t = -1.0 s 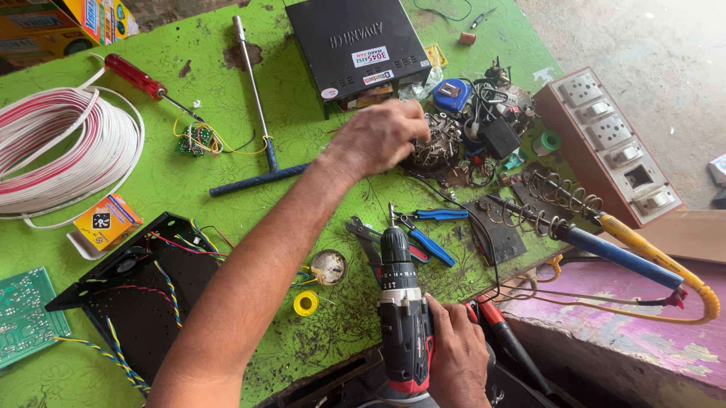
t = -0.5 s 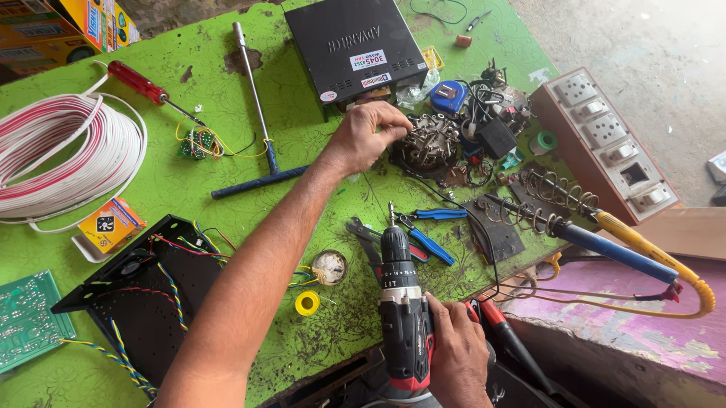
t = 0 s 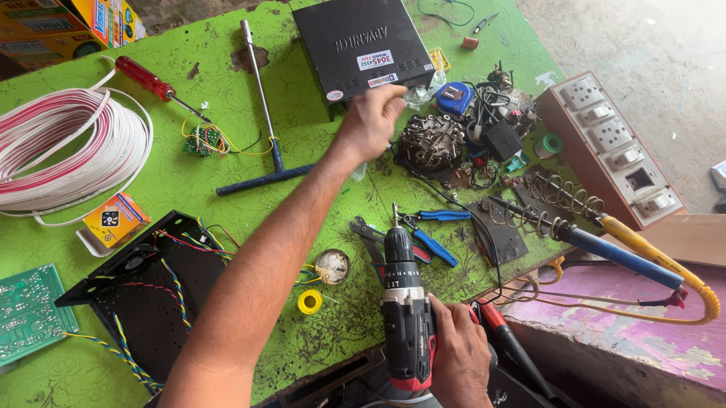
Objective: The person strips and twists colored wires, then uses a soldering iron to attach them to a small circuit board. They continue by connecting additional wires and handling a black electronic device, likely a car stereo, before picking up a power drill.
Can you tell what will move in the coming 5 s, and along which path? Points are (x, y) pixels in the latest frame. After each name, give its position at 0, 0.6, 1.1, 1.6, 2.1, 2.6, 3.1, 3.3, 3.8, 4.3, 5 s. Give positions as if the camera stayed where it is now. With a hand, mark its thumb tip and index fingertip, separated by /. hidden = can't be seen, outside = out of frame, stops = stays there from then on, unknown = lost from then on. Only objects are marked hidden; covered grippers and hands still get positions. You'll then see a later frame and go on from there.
black and red cordless drill: (406, 312) (404, 311) (404, 308) (402, 284) (409, 280) (409, 282) (410, 282) (407, 285) (396, 296) (390, 309) (388, 308)
round magnet covered in screws: (432, 143) (432, 143) (432, 143) (432, 143) (432, 143) (432, 143) (432, 143) (432, 143) (432, 143) (428, 138) (416, 138)
small dark screw: hidden hidden hidden (361, 279) (347, 301) (342, 290) (334, 299) hidden hidden hidden hidden
left hand: (403, 99)/(403, 93) (384, 113)/(382, 118) (386, 111)/(387, 106) (347, 283)/(367, 271) (334, 306)/(357, 295) (335, 293)/(351, 277) (337, 306)/(356, 283) (332, 301)/(345, 282) (443, 138)/(416, 104) (425, 167)/(418, 122) (414, 172)/(415, 112)
right hand: (431, 335)/(433, 290) (432, 335)/(432, 290) (429, 334)/(432, 294) (427, 319)/(429, 283) (430, 318)/(435, 281) (433, 318)/(436, 281) (431, 319)/(436, 280) (428, 320)/(433, 282) (426, 326)/(428, 289) (422, 334)/(425, 294) (420, 335)/(423, 294)

